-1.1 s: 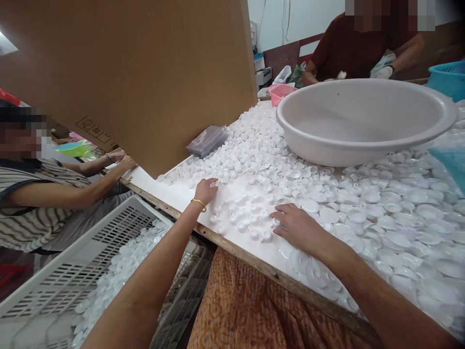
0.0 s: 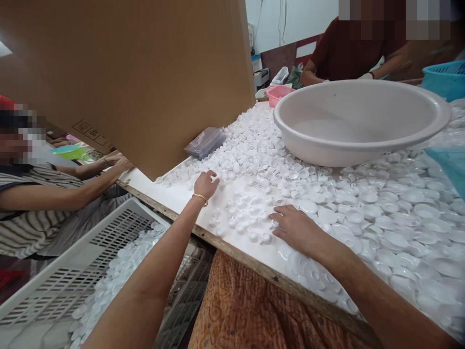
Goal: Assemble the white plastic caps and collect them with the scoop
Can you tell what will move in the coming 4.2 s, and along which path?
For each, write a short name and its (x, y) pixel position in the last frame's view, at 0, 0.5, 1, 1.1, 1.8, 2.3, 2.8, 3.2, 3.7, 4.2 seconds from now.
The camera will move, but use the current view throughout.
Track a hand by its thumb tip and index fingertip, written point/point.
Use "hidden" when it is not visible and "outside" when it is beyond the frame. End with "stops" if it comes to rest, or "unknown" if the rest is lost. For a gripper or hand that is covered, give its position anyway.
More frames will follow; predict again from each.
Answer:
small white plastic cap: (214, 178) (223, 190) hidden hidden hidden hidden hidden hidden hidden hidden
small white plastic cap: hidden hidden hidden hidden (196, 202) (209, 206) (208, 207) hidden hidden hidden
left hand: (219, 179)/(217, 176) (225, 187)/(227, 186) (215, 184)/(212, 178) (220, 184)/(216, 176) (202, 195)/(202, 191) (205, 202)/(209, 202) (207, 201)/(207, 206) (201, 200)/(202, 205) (201, 205)/(201, 206) (199, 204)/(202, 205)
right hand: (276, 229)/(270, 218) (275, 229)/(269, 218) (276, 229)/(269, 217) (276, 229)/(269, 217) (277, 229)/(270, 217) (276, 228)/(270, 216) (279, 227)/(272, 215) (279, 225)/(273, 212) (293, 243)/(287, 228) (298, 254)/(289, 239)

